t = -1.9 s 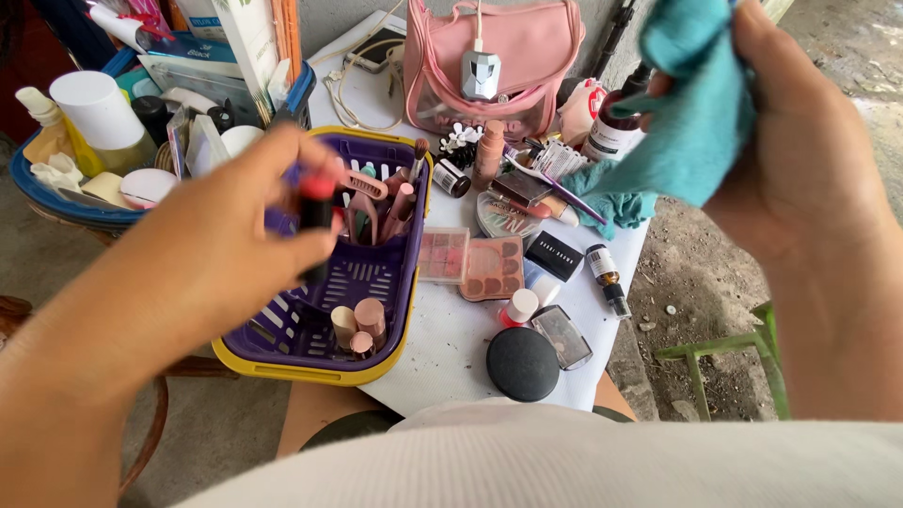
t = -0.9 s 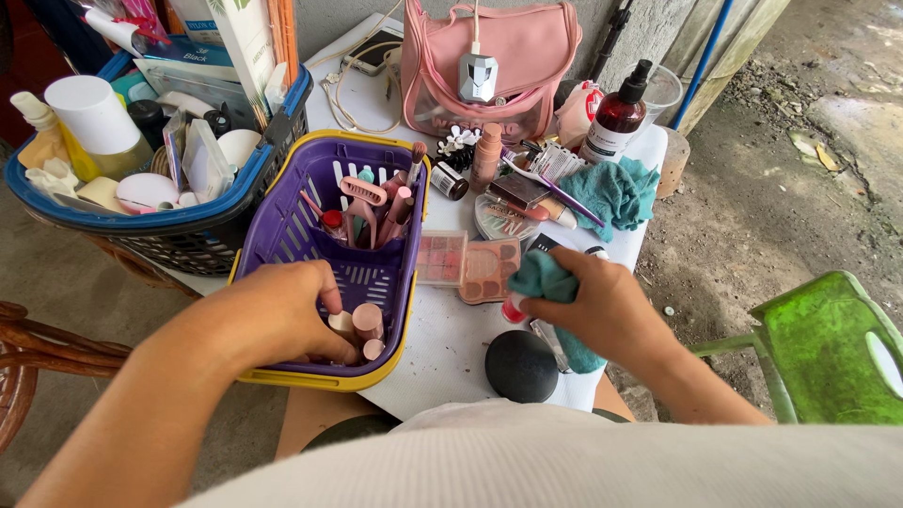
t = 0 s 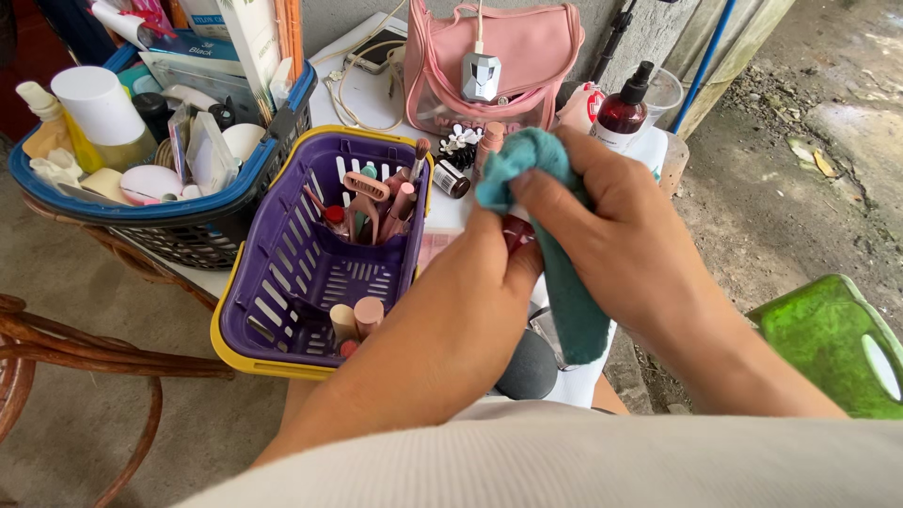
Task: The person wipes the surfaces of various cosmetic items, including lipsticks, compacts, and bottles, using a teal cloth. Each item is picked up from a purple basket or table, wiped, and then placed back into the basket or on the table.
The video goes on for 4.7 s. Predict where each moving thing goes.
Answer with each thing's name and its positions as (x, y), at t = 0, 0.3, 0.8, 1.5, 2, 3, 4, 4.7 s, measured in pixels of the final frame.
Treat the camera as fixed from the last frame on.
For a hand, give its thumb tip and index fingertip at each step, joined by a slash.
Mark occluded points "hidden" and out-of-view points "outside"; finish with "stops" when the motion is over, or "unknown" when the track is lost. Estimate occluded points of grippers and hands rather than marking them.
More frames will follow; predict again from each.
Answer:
teal cloth: (553, 226) (650, 170) (595, 238) (636, 185) (585, 287) (570, 257) (616, 168) (645, 217)
red tint bottle with white cap: (516, 226) (517, 180) (514, 228) (548, 201) (566, 234) (542, 192) (538, 126) (591, 177)
left hand: (532, 239)/(510, 205) (527, 218)/(531, 174) (545, 251)/(567, 220) (525, 191)/(549, 222) (503, 177)/(536, 282) (539, 202)/(531, 171) (465, 125)/(494, 125) (519, 158)/(543, 128)
right hand: (526, 182)/(512, 183) (659, 65)/(570, 107) (604, 152)/(544, 169) (642, 113)/(601, 144) (550, 155)/(520, 176) (576, 158)/(531, 186) (690, 97)/(605, 106) (674, 95)/(612, 132)

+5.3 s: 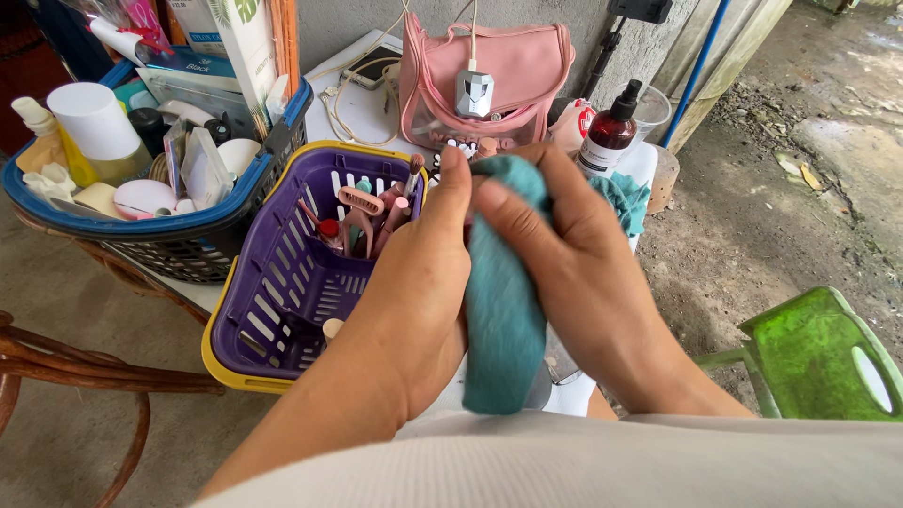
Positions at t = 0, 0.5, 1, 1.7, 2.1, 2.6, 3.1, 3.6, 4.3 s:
teal cloth: (501, 289) (511, 278) (544, 223) (509, 281) (524, 304) (628, 258) (649, 202) (585, 209) (448, 241)
red tint bottle with white cap: (508, 236) (489, 261) (486, 210) (481, 219) (477, 256) (368, 251) (307, 340) (299, 356) (299, 356)
left hand: (448, 171)/(518, 199) (478, 189)/(515, 185) (430, 151)/(505, 186) (478, 227)/(483, 223) (490, 270)/(496, 222) (401, 271)/(377, 226) (293, 361)/(298, 333) (412, 288)/(390, 256) (432, 202)/(453, 184)
right hand: (505, 198)/(489, 180) (521, 207)/(488, 181) (588, 141)/(535, 120) (528, 190)/(486, 170) (524, 186)/(482, 208) (587, 177)/(567, 193) (714, 205)/(672, 174) (632, 213)/(578, 173) (561, 190)/(555, 191)

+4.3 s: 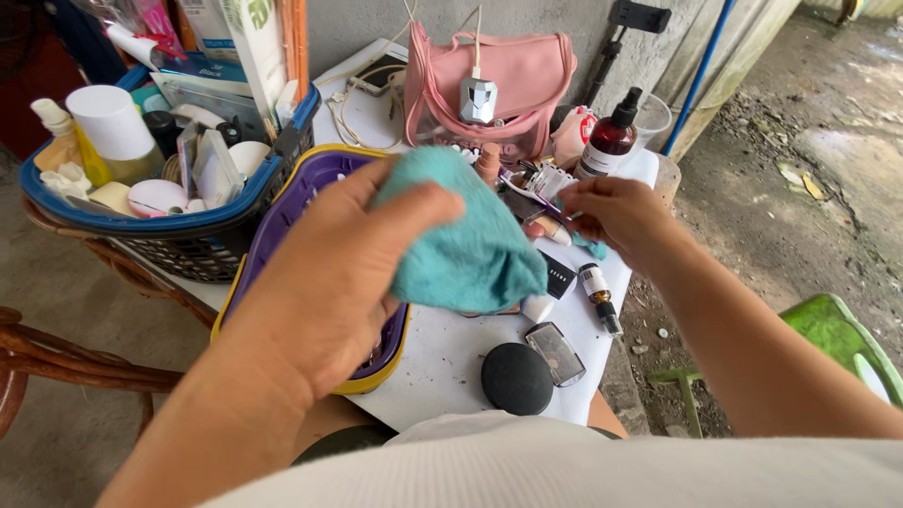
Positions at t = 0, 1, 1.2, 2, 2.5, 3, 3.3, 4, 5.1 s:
teal cloth: (459, 240) (470, 321) (505, 324) (529, 244) (592, 199) (533, 230) (565, 267) (570, 244) (622, 192)
slim black and beige makeup tube: hidden (552, 164) (563, 168) (466, 104) (428, 80) (503, 160) (545, 204) (526, 250) (535, 189)
left hand: (444, 201)/(464, 184) (504, 205)/(507, 191) (551, 221)/(544, 221) (461, 109)/(506, 119) (421, 107)/(462, 146) (511, 203)/(498, 171) (550, 231)/(546, 232) (534, 266)/(527, 260) (528, 202)/(547, 174)
right hand: (568, 194)/(561, 196) (601, 77)/(587, 92) (631, 86)/(601, 112) (576, 221)/(574, 186) (711, 123)/(635, 120) (551, 186)/(548, 148) (564, 152)/(534, 201) (556, 170)/(525, 201) (632, 89)/(586, 118)

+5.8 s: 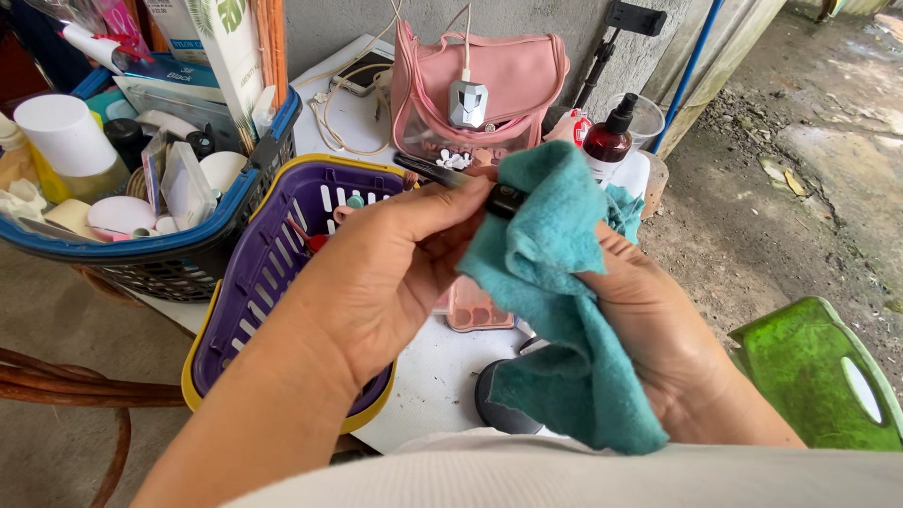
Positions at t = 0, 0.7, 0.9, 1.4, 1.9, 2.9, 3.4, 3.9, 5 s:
teal cloth: (557, 282) (574, 290) (563, 306) (530, 302) (470, 299) (570, 231) (561, 241) (560, 183) (541, 182)
slim black and beige makeup tube: (463, 183) (459, 227) (458, 247) (427, 210) (370, 206) (251, 355) (282, 366) (291, 385) (291, 385)
left hand: (468, 184)/(488, 184) (455, 220)/(479, 214) (447, 220)/(470, 227) (438, 180)/(442, 181) (339, 153)/(378, 150) (266, 346)/(266, 322) (299, 374)/(300, 353) (300, 376)/(286, 339) (341, 328)/(344, 314)
right hand: (568, 239)/(536, 214) (565, 242)/(542, 205) (554, 217)/(515, 236) (514, 281)/(498, 281) (481, 241)/(430, 211) (543, 206)/(549, 188) (547, 220)/(552, 206) (558, 146)/(570, 124) (522, 163)/(539, 162)

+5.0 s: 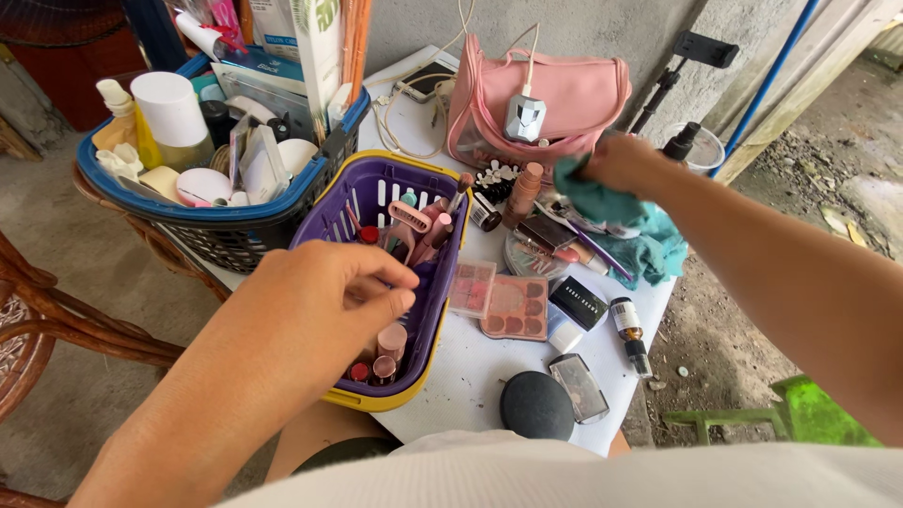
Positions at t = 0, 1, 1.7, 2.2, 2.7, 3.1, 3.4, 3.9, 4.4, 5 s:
teal cloth: (595, 195) (574, 283) (578, 318) (574, 332) (566, 329) (563, 257) (588, 348) (537, 292) (546, 339) (613, 328)
pink handheld mini fan: hidden hidden (555, 321) (542, 189) (516, 207) (503, 224) (532, 202) (460, 201) (480, 209) (319, 295)
left hand: (408, 298)/(408, 288) (592, 307)/(566, 330) (571, 333)/(536, 340) (553, 233)/(546, 234) (549, 239)/(504, 170) (533, 227)/(484, 219) (568, 200)/(533, 158) (492, 198)/(443, 184) (491, 235)/(449, 141) (319, 330)/(333, 261)
right hand: (579, 174)/(595, 176) (579, 237)/(556, 234) (564, 258)/(549, 262) (595, 265)/(545, 245) (587, 273)/(539, 256) (544, 293)/(575, 259) (577, 242)/(527, 291) (530, 257)/(515, 229) (565, 230)/(507, 231) (618, 263)/(583, 284)

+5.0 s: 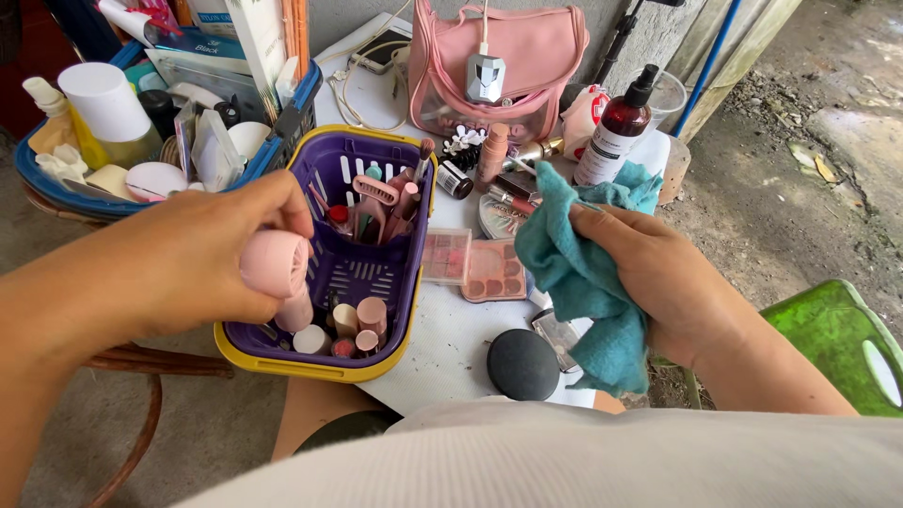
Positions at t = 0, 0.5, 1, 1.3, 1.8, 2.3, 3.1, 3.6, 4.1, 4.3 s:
teal cloth: (581, 275) (582, 284) (577, 208) (572, 207) (563, 189) (602, 151) (539, 190) (507, 166) (594, 217) (594, 233)
pink handheld mini fan: (279, 275) (298, 305) stops
pink leopard-print sachet: hidden hidden hidden hidden hidden (584, 92) (523, 234) (560, 182) (547, 140) (500, 118)
left hand: (285, 311)/(291, 239) (289, 330)/(313, 305) (308, 304)/(302, 274) (236, 224)/(232, 207) (335, 255)/(338, 239) (427, 247)/(425, 218) (494, 134)/(552, 162) (454, 101)/(525, 137) (464, 76)/(521, 85) (424, 52)/(474, 59)
right hand: (580, 209)/(549, 236) (579, 223)/(546, 244) (579, 212)/(587, 193) (569, 218)/(585, 198) (562, 197)/(570, 178) (606, 124)/(623, 118) (569, 133)/(565, 92) (520, 264)/(497, 173) (646, 192)/(621, 175) (579, 222)/(585, 186)

